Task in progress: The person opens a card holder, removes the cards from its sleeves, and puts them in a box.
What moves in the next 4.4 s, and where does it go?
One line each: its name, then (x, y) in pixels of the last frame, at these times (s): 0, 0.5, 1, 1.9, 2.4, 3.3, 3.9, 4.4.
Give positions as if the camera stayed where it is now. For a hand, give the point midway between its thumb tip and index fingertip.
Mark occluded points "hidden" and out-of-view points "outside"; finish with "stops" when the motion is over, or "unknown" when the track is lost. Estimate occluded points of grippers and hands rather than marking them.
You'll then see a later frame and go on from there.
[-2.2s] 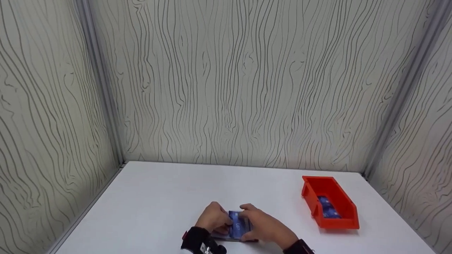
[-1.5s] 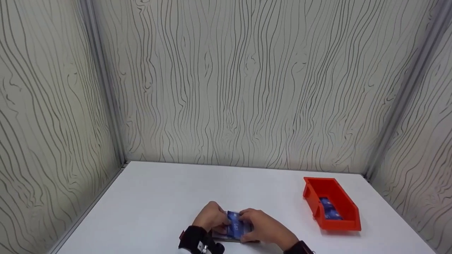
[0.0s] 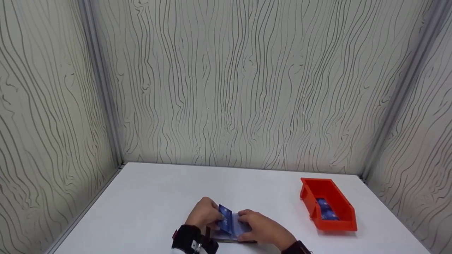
blue card: (225, 219) (222, 210) (227, 195) (244, 194) (246, 193) (285, 173) (325, 187) (321, 201)
left hand: (226, 221) (223, 213) (229, 200) (244, 199) (242, 203) (228, 225) stops
right hand: (243, 235) (245, 233) (243, 216) (250, 199) (253, 196) (295, 176) (331, 190) (322, 208)

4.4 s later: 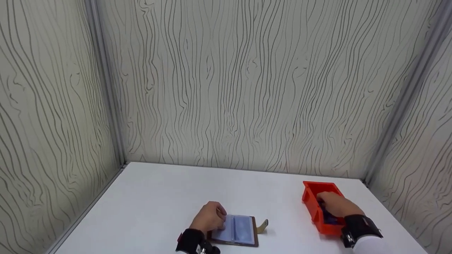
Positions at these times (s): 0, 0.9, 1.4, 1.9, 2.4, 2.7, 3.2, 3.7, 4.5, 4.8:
left hand: (230, 227) (228, 227) (229, 227) (229, 227) (229, 227) (230, 228) (231, 226) (231, 226) (229, 212) (221, 205)
right hand: (324, 212) (274, 210) (246, 233) (246, 237) (244, 237) (247, 235) (249, 235) (248, 234) (240, 227) (230, 235)

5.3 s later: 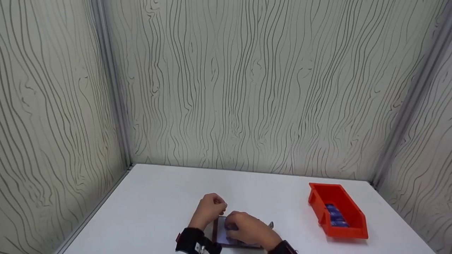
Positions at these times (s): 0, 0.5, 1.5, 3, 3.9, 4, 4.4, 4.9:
blue card: (248, 233) (248, 233) (246, 232) (241, 230) (236, 230) (236, 230) (233, 229) (227, 227)
left hand: (230, 211) (241, 219) (240, 231) (238, 229) (236, 230) (236, 230) (235, 230) (231, 227)
right hand: (233, 236) (254, 234) (252, 238) (252, 243) stops

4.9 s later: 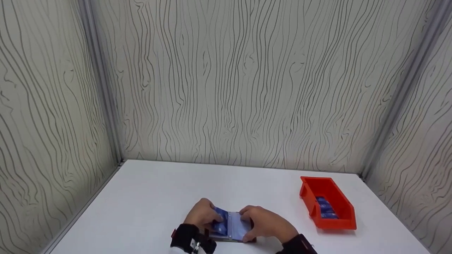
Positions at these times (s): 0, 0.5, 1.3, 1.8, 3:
blue card: (220, 222) (217, 200) (240, 191) (249, 185) hidden
left hand: (223, 221) (219, 200) (243, 192) (240, 193) unknown
right hand: (246, 236) (251, 211) (249, 194) (260, 189) unknown

